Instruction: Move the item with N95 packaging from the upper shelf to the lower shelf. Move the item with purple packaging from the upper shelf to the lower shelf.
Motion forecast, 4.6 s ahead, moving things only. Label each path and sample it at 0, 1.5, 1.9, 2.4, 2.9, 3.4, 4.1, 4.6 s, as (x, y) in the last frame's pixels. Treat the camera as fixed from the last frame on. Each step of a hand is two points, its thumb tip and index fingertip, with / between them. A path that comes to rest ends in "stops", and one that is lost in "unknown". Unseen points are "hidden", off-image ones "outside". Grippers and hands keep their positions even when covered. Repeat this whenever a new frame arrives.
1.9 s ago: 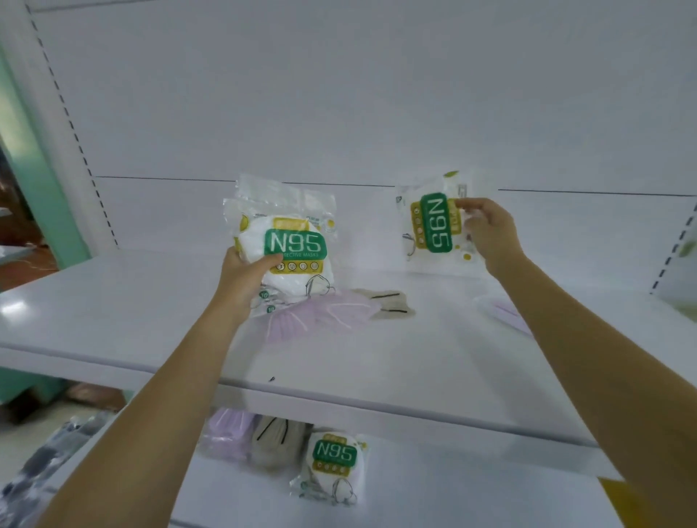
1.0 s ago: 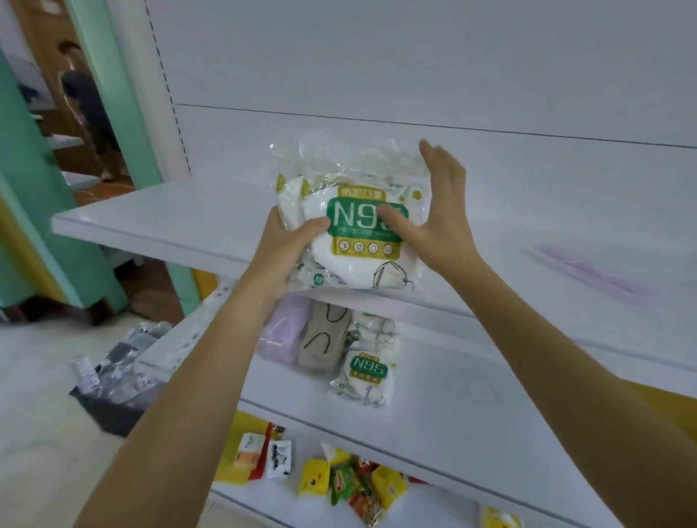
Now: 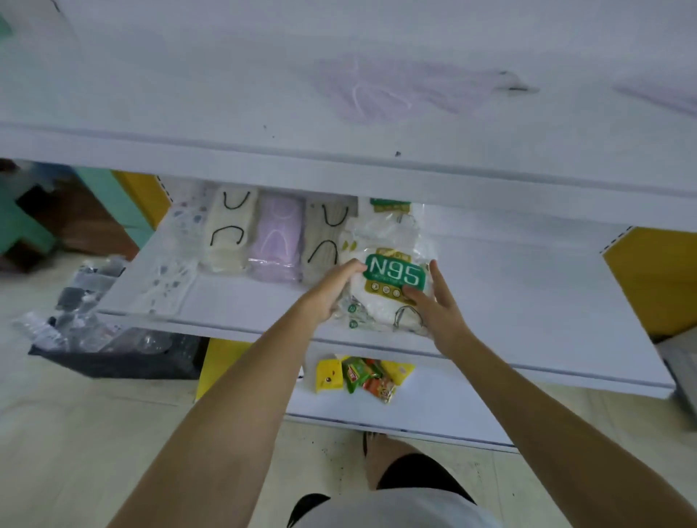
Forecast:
bunch of N95 mask packs: (387, 278) (390, 260) stops
bunch of purple mask packs: (397, 89) (397, 89) (397, 89) (319, 119) (351, 102) (420, 59) (445, 87) (201, 209)
single purple mask pack: (659, 97) (659, 97) (659, 97) (659, 97) (659, 97) outside hidden hidden
left hand: (370, 265)/(370, 278) (318, 190)/(340, 176) (327, 108)/(337, 87) (324, 120)/(268, 95) (327, 70)/(337, 98) (388, 72)/(398, 23) (441, 66)/(448, 63) (150, 238)/(128, 176)
right hand: (403, 286)/(428, 259) (394, 157)/(395, 120) (353, 135)/(358, 124) (446, 105)/(452, 105) (367, 117)/(376, 148) (694, 127)/outside (502, 87)/(485, 113) (216, 238)/(209, 187)

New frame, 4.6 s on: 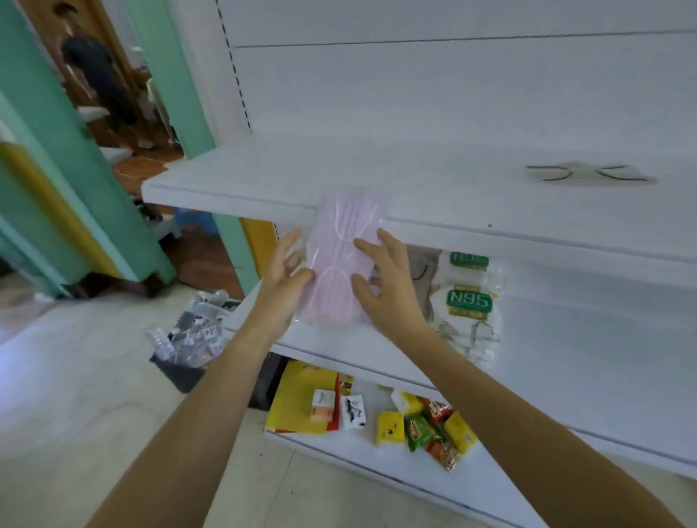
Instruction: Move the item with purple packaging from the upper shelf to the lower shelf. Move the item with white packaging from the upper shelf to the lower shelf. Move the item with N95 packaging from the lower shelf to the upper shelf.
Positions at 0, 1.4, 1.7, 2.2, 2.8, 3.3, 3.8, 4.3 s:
bunch of purple mask packs: (342, 256) (363, 279) stops
off-white mask pack with black loops: (588, 173) (588, 173) (588, 173) (588, 181) (460, 204) (325, 275) (380, 307) (405, 286)
left hand: (309, 271)/(303, 233) (328, 280)/(335, 272) (320, 296)/(327, 295) (407, 178)/(408, 156) (429, 187)/(415, 206) (304, 269)/(288, 227) (353, 322)/(352, 303) (388, 290)/(393, 274)
right hand: (355, 274)/(355, 242) (350, 298)/(351, 278) (326, 308)/(326, 287) (522, 185)/(547, 167) (486, 213)/(496, 227) (333, 313)/(326, 287) (385, 326)/(387, 314) (426, 301)/(424, 289)

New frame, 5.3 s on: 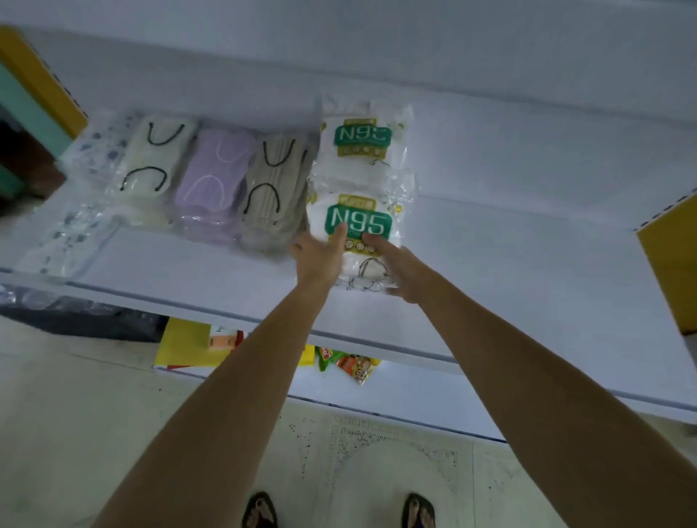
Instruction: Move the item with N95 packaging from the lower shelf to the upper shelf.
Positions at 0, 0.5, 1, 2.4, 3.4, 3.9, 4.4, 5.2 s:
bunch of N95 mask packs: (357, 229) (394, 253) (515, 288) (628, 254) (619, 253) (615, 271) (619, 268) (599, 264)
left hand: (345, 222)/(307, 232) (386, 256)/(353, 248) (517, 290)/(458, 274) (662, 253)/(618, 233) (641, 256)/(606, 227) (629, 285)/(613, 244) (656, 265)/(601, 225) (648, 219)/(580, 226)
right hand: (356, 232)/(367, 250) (399, 269)/(394, 274) (547, 313)/(511, 293) (665, 261)/(642, 258) (658, 265)/(649, 259) (653, 288)/(648, 286) outside/(680, 254) outside/(654, 240)

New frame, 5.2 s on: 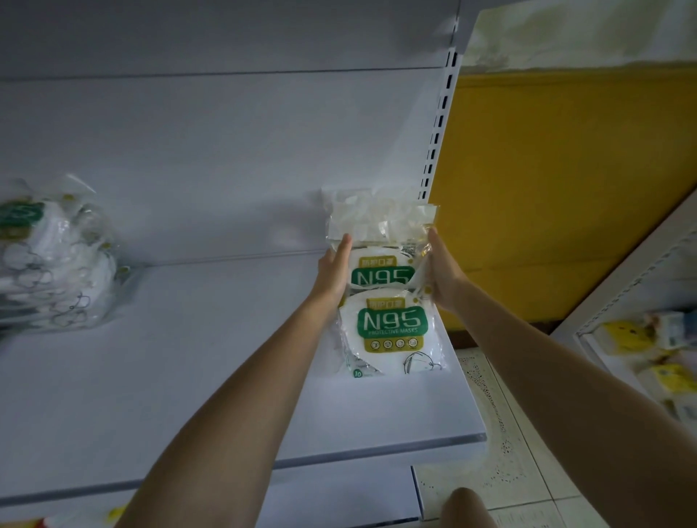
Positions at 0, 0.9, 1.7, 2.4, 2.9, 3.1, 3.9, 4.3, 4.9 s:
bunch of N95 mask packs: (386, 288) (385, 304) (410, 280) stops
stack of N95 mask packs: (52, 259) (52, 259) (52, 259) (52, 259) (48, 247) (63, 244) (164, 298) (247, 283) (268, 282)
left hand: (351, 234)/(346, 255) (373, 330)/(338, 314) (325, 310)/(299, 294) outside outside/(13, 249) (12, 251)/outside (107, 294)/(147, 311) (218, 297)/(233, 272) (197, 231)/(209, 243)
right hand: (427, 226)/(409, 252) (398, 336)/(437, 315) (416, 305)/(462, 277) outside/(108, 269) (30, 247)/(32, 290) (26, 251)/(67, 278) (109, 313)/(149, 317) (256, 302)/(254, 288) (268, 292)/(278, 284)

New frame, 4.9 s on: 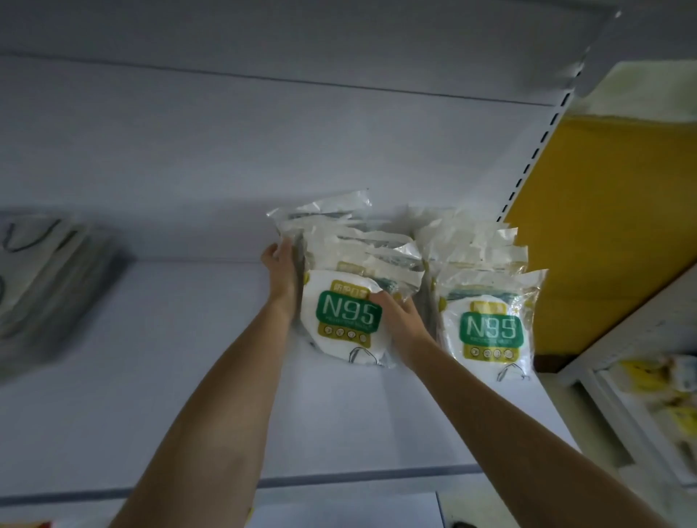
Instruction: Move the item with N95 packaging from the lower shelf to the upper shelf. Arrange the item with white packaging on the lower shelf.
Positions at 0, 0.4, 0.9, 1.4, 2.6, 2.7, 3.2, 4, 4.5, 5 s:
stack of N95 mask packs: (348, 288) (374, 290) (378, 296) (378, 297) (395, 298) stops
stack of off-white mask packs: (46, 285) (46, 285) (46, 285) (46, 285) (46, 285) (46, 285) (46, 285) (50, 268) (17, 252) (113, 400)
left hand: (293, 232)/(292, 244) (337, 241)/(345, 249) (342, 261)/(350, 269) (355, 301)/(347, 296) (300, 298)/(255, 275) (234, 290)/(189, 260) outside outside outside (82, 475)/(85, 419)
right hand: (367, 298)/(373, 291) (393, 298)/(394, 294) (401, 296)/(402, 303) (385, 329)/(430, 300) (362, 333)/(393, 281) (296, 321)/(319, 257) outside/(41, 313) outside/(50, 314) outside (166, 417)/(165, 378)

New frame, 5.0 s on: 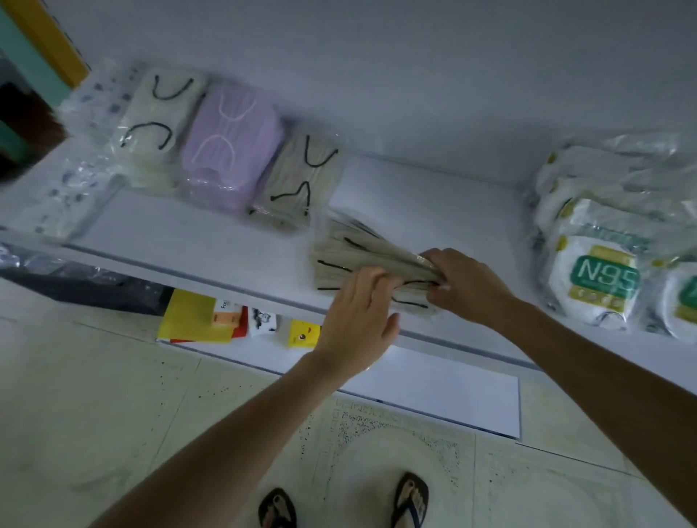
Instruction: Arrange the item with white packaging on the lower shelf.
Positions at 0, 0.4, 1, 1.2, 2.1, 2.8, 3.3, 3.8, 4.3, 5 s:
stack of off-white mask packs: (370, 267) (386, 275) (387, 264) (393, 261) (445, 188) (441, 201) (448, 189) (469, 162) (469, 166) (466, 173)
left hand: (393, 312)/(396, 278) (349, 273)/(369, 227) (341, 261)/(333, 200) (341, 265)/(346, 226) (396, 202)/(383, 147) (402, 220)/(381, 151) (400, 197)/(404, 147) (426, 165)/(418, 128) (437, 172)/(428, 158) (418, 147)/(420, 144)
right hand: (428, 290)/(418, 262) (432, 292)/(427, 258) (434, 289)/(446, 278) (443, 286)/(458, 274) (482, 225)/(503, 211) (466, 220)/(493, 209) (495, 219)/(510, 203) (499, 188)/(556, 164) (502, 193)/(552, 171) (442, 181)/(471, 146)

